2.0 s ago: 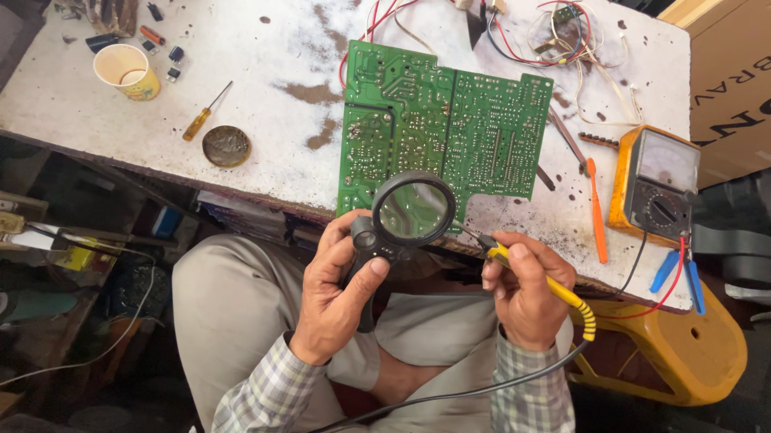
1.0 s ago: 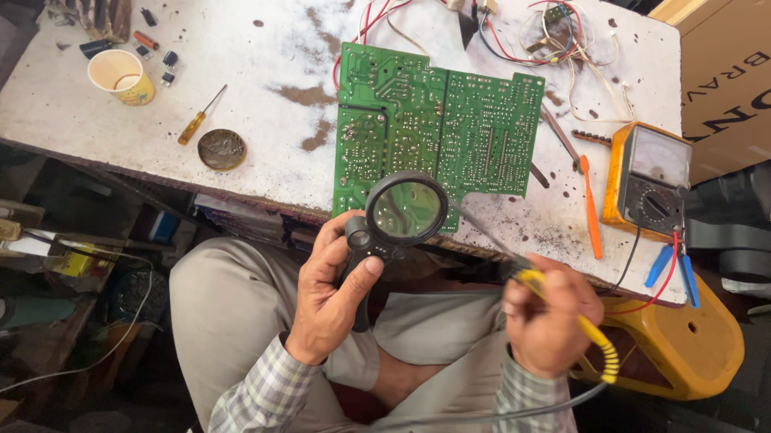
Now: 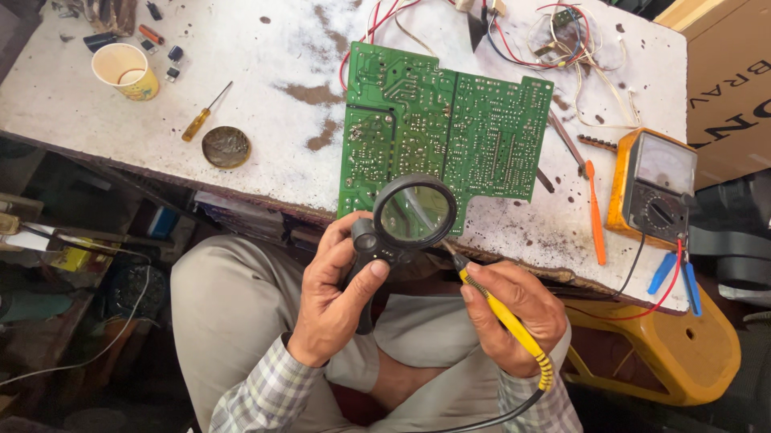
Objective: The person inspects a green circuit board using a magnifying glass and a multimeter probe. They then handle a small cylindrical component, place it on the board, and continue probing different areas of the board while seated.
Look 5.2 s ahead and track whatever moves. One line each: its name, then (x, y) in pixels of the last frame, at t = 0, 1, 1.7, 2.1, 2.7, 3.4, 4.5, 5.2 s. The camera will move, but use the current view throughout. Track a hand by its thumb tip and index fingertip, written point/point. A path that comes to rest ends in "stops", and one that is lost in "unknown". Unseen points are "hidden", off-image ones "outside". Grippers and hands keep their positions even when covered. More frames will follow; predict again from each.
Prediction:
yellow soldering iron: (488, 301) (462, 302) (484, 313) (470, 307) (493, 302) (516, 264) (481, 301) (471, 303)
right hand: (468, 286)/(477, 264) (445, 291)/(442, 283) (473, 292)/(478, 270) (461, 285)/(468, 264) (487, 278)/(483, 261) (515, 242)/(494, 240) (473, 275)/(475, 258) (463, 277)/(469, 258)

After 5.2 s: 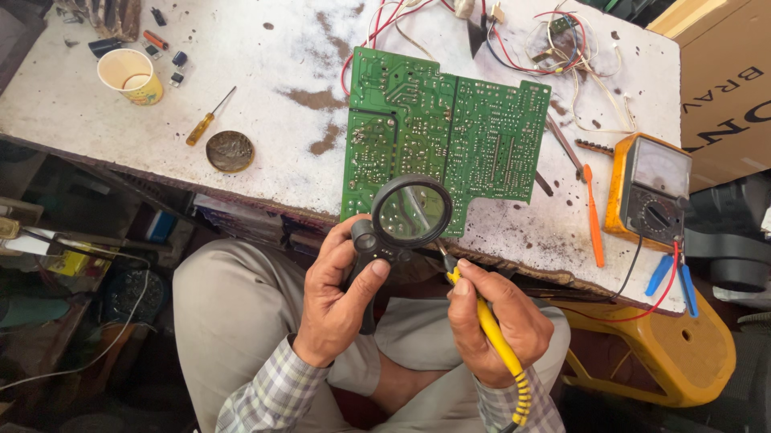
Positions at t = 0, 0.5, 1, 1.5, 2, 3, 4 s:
black magnifying glass: (390, 237) (390, 237) (390, 235) (371, 235) (289, 94) (298, 96) (298, 96)
yellow soldering iron: (475, 303) (478, 304) (478, 303) (529, 307) (561, 334) (71, 141) (41, 74)
green circuit board: (442, 141) (442, 141) (442, 141) (442, 141) (442, 141) (442, 141) (446, 125)
left hand: (383, 267)/(387, 241) (384, 267)/(386, 240) (383, 267)/(387, 241) (360, 260)/(367, 239) (293, 89)/(295, 105) (81, 177)/(78, 165) (337, 241)/(339, 223)
right hand: (466, 279)/(471, 260) (467, 277)/(473, 258) (467, 278)/(472, 259) (530, 286)/(529, 267) (557, 332)/(567, 305) (248, 274)/(236, 233) (431, 214)/(439, 191)

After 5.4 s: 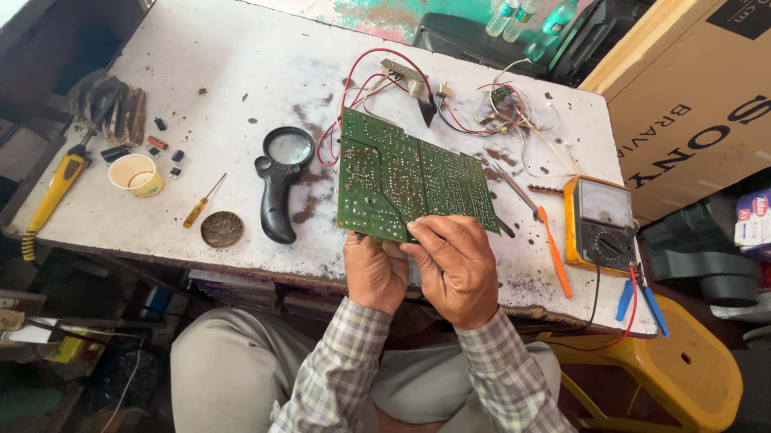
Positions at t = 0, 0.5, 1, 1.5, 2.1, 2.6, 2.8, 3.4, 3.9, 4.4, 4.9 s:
green circuit board: (410, 178) (411, 182) (413, 186) (400, 193) (400, 200) stops
small dark flat blade: (506, 227) (506, 227) (506, 227) (506, 227) (506, 227) (506, 227) (506, 227) (484, 316) (488, 326) stops
tiny electronic component: hidden hidden hidden (367, 322) (408, 349) (446, 353) (452, 339) (465, 307) (474, 317) (468, 316) (466, 320)
left hand: (377, 216)/(376, 207) (371, 215)/(379, 209) (377, 243)/(383, 236) (354, 320)/(360, 319) (399, 348)/(401, 347) (434, 356)/(436, 349) (433, 333)/(434, 330) (454, 308)/(457, 308) (464, 319)/(468, 322) (458, 318)/(462, 324) (455, 319)/(458, 327)
right hand: (403, 247)/(412, 222) (405, 250)/(413, 228) (410, 254)/(418, 233) (391, 268)/(396, 249) (413, 349)/(410, 352) (463, 348)/(467, 350) (513, 250)/(521, 244) (497, 317)/(500, 310) (492, 331)/(498, 321) stops

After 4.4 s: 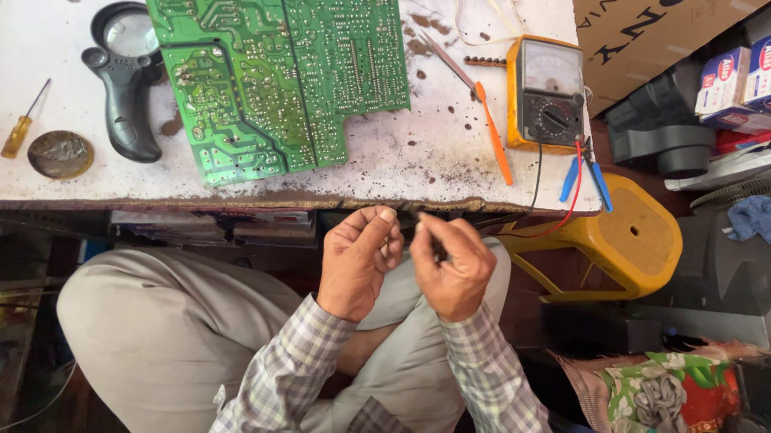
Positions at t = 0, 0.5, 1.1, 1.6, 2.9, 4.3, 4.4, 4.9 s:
metal tweezers: (449, 63) (449, 63) (449, 63) (449, 63) (449, 63) hidden hidden (497, 113)
small dark flat blade: (416, 218) (418, 218) (407, 224) (417, 222) (409, 225) (420, 114) stops
left hand: (383, 215)/(389, 220) (380, 216)/(385, 224) (380, 220)/(385, 229) (380, 220)/(386, 226) (384, 220)/(385, 227) (355, 234)/(359, 242) (359, 226)/(363, 234) (389, 206)/(393, 210)
right hand: (419, 229)/(423, 217) (418, 225)/(421, 213) (418, 229)/(420, 217) (424, 232)/(428, 221) (412, 237)/(415, 227) (438, 63)/(446, 63) (441, 44)/(450, 44) (493, 121)/(486, 108)

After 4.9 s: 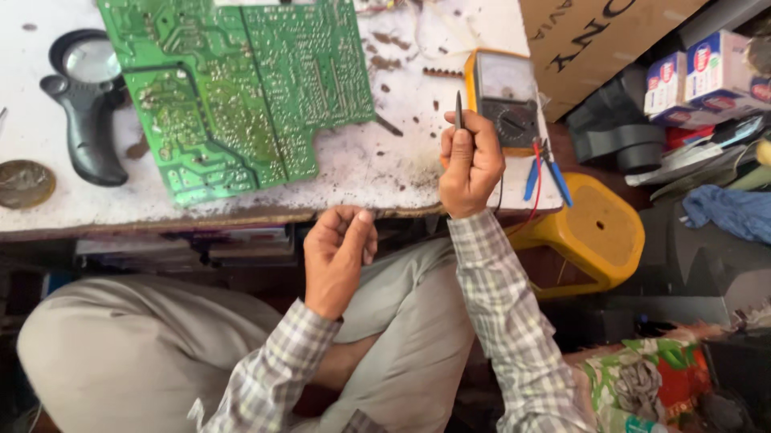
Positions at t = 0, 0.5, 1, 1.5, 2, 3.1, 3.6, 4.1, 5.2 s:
metal tweezers: (459, 120) (445, 76) (473, 32) (399, 256) (390, 263) (390, 267) (391, 277) stops
tiny electronic component: hidden hidden hidden (383, 247) (380, 252) (373, 257) (373, 262) stops
left hand: (364, 214)/(368, 218) (401, 242)/(404, 245) (362, 240)/(367, 246) (376, 248)/(379, 250) (375, 256)/(377, 257) (363, 258)/(369, 256) (369, 262)/(373, 261) (367, 265)/(371, 265) (362, 264)/(363, 261)
right hand: (456, 128)/(449, 116) (446, 76)/(442, 63) (470, 55)/(463, 59) (395, 256)/(392, 245) (388, 259)/(387, 269) (385, 265)/(388, 257) (381, 269)/(387, 268) (384, 270)/(385, 272) (382, 269)/(384, 276)

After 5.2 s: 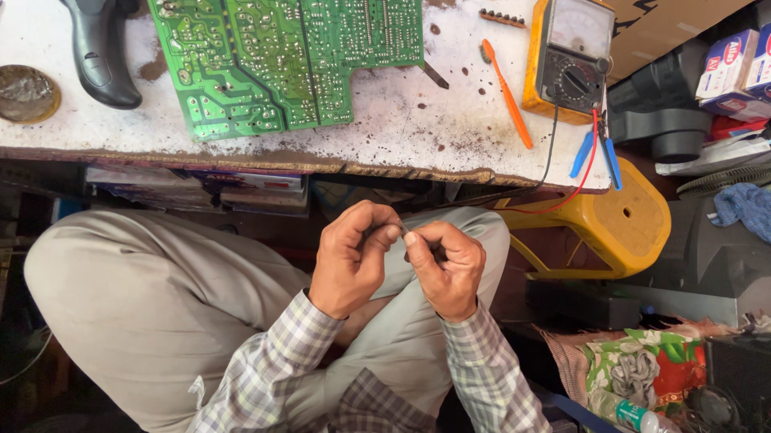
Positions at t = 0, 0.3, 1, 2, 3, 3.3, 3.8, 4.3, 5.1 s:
metal tweezers: (417, 244) (431, 221) (414, 240) (415, 251) (400, 237) (398, 240) (432, 128) (471, 1) (471, 1)
small dark flat blade: (435, 76) (435, 76) (435, 76) (435, 76) (435, 76) (435, 76) (435, 76) (429, 63) (439, 208)
tiny electronic component: (401, 229) (394, 222) (399, 226) (398, 233) (398, 226) hidden hidden hidden (382, 189)
left hand: (391, 227)/(393, 224) (387, 222)/(387, 223) (390, 222)/(396, 224) (393, 232)/(396, 234) (392, 227)/(392, 228) (384, 230)/(385, 228) (358, 196)/(362, 202) (377, 175)/(384, 180) (372, 193)/(377, 193)
right hand: (410, 235)/(412, 242) (429, 224)/(426, 223) (410, 235)/(412, 230) (403, 237)/(409, 234) (403, 238)/(402, 239) (399, 234)/(397, 239) (456, 34)/(462, 20) (442, 69)/(452, 68) (440, 221)/(438, 206)

